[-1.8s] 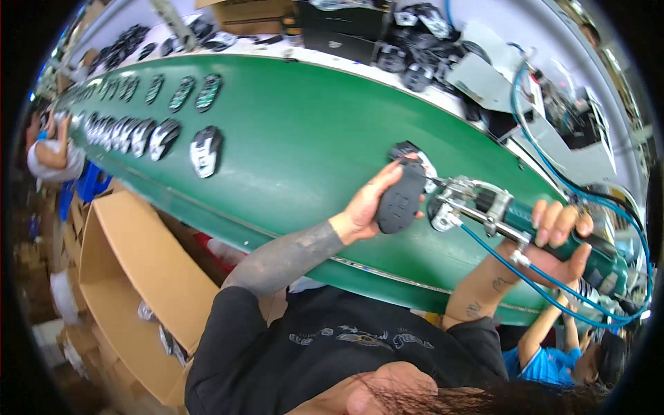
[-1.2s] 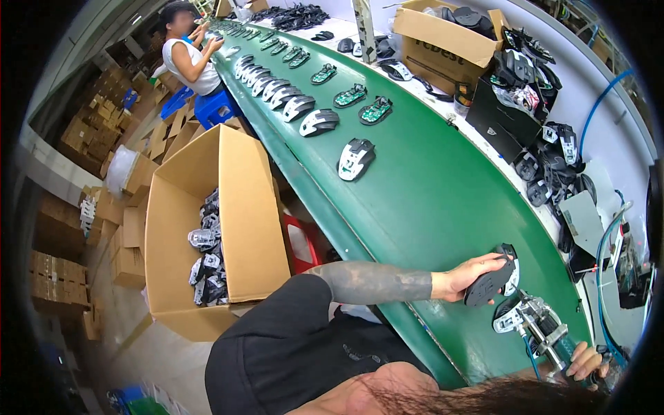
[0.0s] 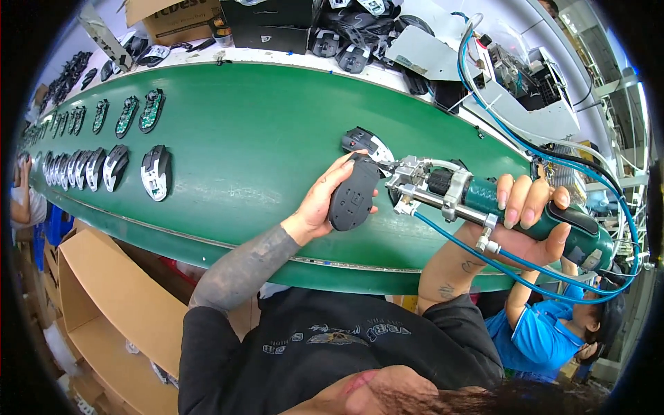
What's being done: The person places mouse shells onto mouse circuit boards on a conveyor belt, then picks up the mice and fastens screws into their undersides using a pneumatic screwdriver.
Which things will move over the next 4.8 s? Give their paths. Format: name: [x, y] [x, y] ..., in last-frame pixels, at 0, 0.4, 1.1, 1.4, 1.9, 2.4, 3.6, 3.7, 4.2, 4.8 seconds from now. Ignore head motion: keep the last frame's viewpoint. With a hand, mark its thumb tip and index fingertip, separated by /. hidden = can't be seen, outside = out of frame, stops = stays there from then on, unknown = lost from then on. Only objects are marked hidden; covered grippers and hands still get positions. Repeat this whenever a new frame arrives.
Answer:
green pneumatic screwdriver: [503, 203] [502, 204] [485, 225] [483, 227] [486, 217] [473, 226] [518, 212] [513, 204] [509, 200] [508, 208]
black and white mouse: [353, 193] [354, 195] [316, 164] [316, 165] [302, 155] [330, 170] [348, 153] [335, 147] [306, 134] [306, 134]
black and white mouse: [157, 172] [157, 172] [157, 172] [157, 172] [157, 172] [157, 172] [157, 172] [157, 172] [157, 172] [318, 165]
left hand: [348, 163]/[365, 151] [350, 165]/[367, 152] [298, 136]/[316, 116] [303, 137]/[319, 116] [304, 128]/[303, 113] [323, 140]/[331, 123] [323, 164]/[329, 132] [323, 155]/[316, 122] [223, 152]/[186, 127] [306, 137]/[319, 112]
right hand: [566, 239]/[565, 197] [565, 238]/[563, 201] [554, 266]/[550, 215] [554, 270]/[548, 221] [565, 260]/[560, 210] [554, 276]/[550, 224] [560, 206]/[555, 167] [558, 202]/[551, 162] [555, 198]/[549, 163] [573, 248]/[577, 203]

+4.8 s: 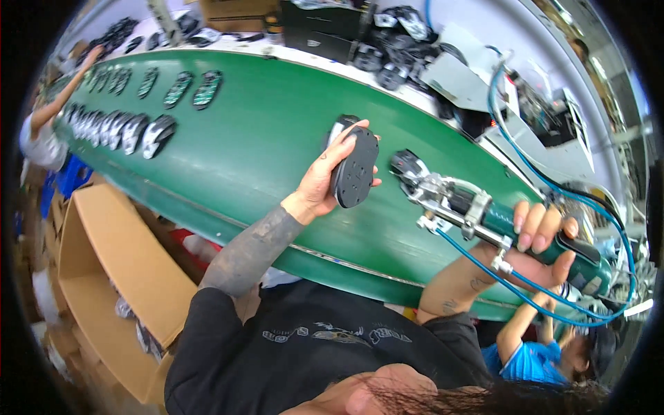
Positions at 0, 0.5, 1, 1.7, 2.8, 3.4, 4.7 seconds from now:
green pneumatic screwdriver: [514, 226] [509, 215] [507, 216] [570, 225] stops
black and white mouse: [354, 167] [370, 186] [370, 189] [355, 160] [369, 180] [376, 179] [372, 190]
left hand: [347, 141]/[361, 122] [361, 161]/[383, 150] [364, 164]/[387, 153] [347, 140]/[340, 124] [391, 197]/[369, 150] [394, 199]/[373, 145] [370, 175]/[371, 158]
right hand: [568, 265]/[574, 224] [566, 256]/[569, 215] [567, 258]/[567, 217] [535, 315]/[575, 310] [382, 207]/[384, 176] [394, 210]/[392, 176] [364, 207]/[381, 183]

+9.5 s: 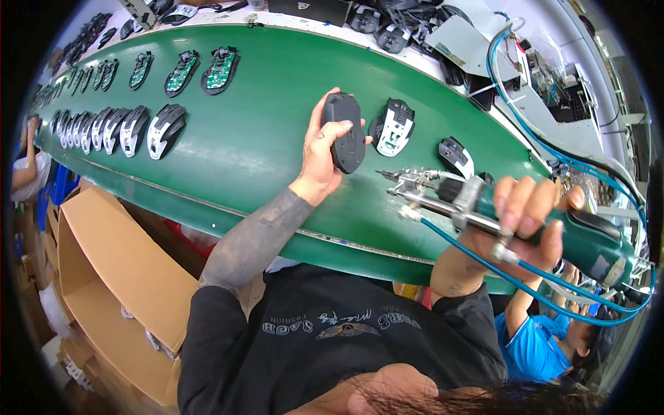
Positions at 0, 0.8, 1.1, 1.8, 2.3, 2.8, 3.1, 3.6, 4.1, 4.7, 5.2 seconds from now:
green pneumatic screwdriver: [514, 213] [496, 237] [535, 221] [555, 229] [527, 223] [534, 227] [535, 233] [541, 233] [511, 218] [500, 217] [499, 212]
black and white mouse: [344, 133] [362, 151] [353, 148] stops
black and white mouse shell: [166, 131] [166, 131] [166, 131] [219, 65] [221, 65] [222, 68] [226, 89] [236, 122] [242, 119] stops
black and white mouse shell: [134, 131] [134, 131] [134, 131] [134, 131] [134, 131] [134, 131] [134, 131] [134, 131] [134, 131] [188, 66] [192, 87]
left hand: [345, 124]/[341, 92] [357, 140]/[360, 106] [368, 151]/[349, 102] [232, 72]/[202, 58] [235, 75]/[212, 51] [234, 81]/[214, 56] [237, 101]/[216, 72] [250, 103]/[223, 83] [190, 86]/[181, 79] [196, 76]/[176, 59] [200, 66]/[189, 55]
right hand: [562, 240]/[584, 194] [546, 277]/[573, 224] [570, 237]/[577, 184] [536, 227]/[555, 220] [520, 214]/[530, 210] [518, 218]/[528, 213] [522, 222]/[530, 217] [533, 236]/[531, 219] [518, 228]/[522, 198] [515, 236]/[525, 212] [519, 239]/[530, 217]

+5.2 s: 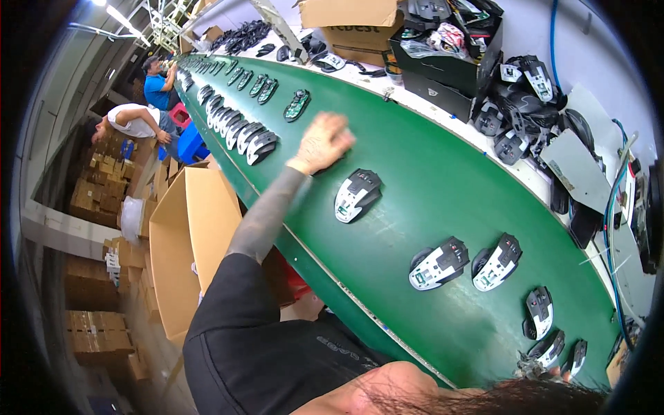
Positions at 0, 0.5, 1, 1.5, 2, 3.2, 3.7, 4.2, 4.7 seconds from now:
green pneumatic screwdriver: [542, 371] hidden hidden hidden hidden hidden [577, 412] [594, 389] [558, 380]
black and white mouse shell: [358, 195] [358, 195] [358, 195] [358, 195] [358, 195] [358, 195] [358, 195] [428, 233] [414, 258]
black and white mouse shell: [330, 145] [338, 162] stops
black and white mouse shell: [261, 147] [269, 143] [298, 95] [302, 104] [310, 138] stops
mouse base with green circuit board: hidden hidden hidden hidden hidden hidden hidden [455, 224] [433, 253]
left hand: [342, 129]/[335, 113] [280, 147]/[261, 132] [311, 100]/[292, 89] [312, 104]/[297, 97] [308, 112]/[297, 101] [277, 93]/[266, 89] [334, 131]/[325, 111] [443, 191]/[456, 178] [430, 226]/[452, 218]
right hand: [539, 406]/[566, 386] [548, 382]/[576, 364] [542, 389]/[571, 375] [536, 392]/[558, 387] outside/[556, 404] [541, 393]/[568, 395] [531, 406]/[573, 372] [598, 371]/[624, 332] [584, 379]/[574, 377]

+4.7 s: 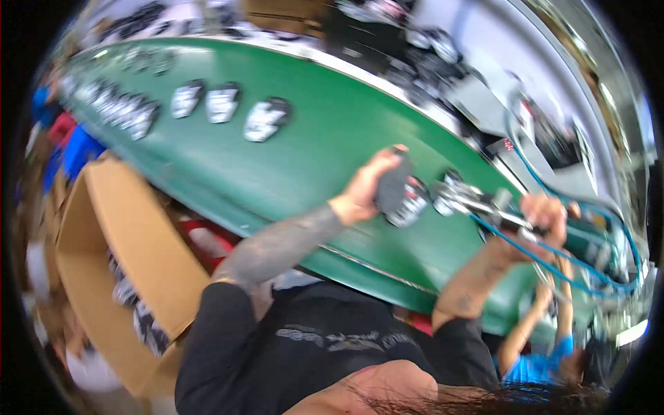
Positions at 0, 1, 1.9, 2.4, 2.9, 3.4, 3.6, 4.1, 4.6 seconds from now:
green pneumatic screwdriver: [539, 223] [541, 234] [532, 227] [516, 237] [512, 231] [526, 246] [538, 251] [506, 240] [537, 241]
black and white mouse shell: [392, 182] [406, 192] [409, 195] [396, 175] [393, 174] [389, 172] [390, 174] [397, 184] [407, 174]
mouse base with green circuit board: [392, 182] [404, 193] [407, 196] [393, 175] [390, 175] [387, 173] [388, 175] [395, 185] hidden
left hand: [391, 156]/[403, 150] [405, 168]/[415, 163] [410, 174]/[421, 166] [388, 150]/[399, 137] [387, 150]/[396, 138] [383, 147]/[389, 138] [385, 150]/[390, 141] [391, 160]/[399, 150] [410, 164]/[399, 138]
right hand: [556, 214]/[549, 216] [572, 241]/[581, 224] [563, 232]/[575, 213] [551, 248]/[568, 223] [544, 239]/[562, 212] [571, 264]/[583, 238] [576, 268]/[587, 243] [545, 258]/[561, 227] [564, 240]/[575, 214]

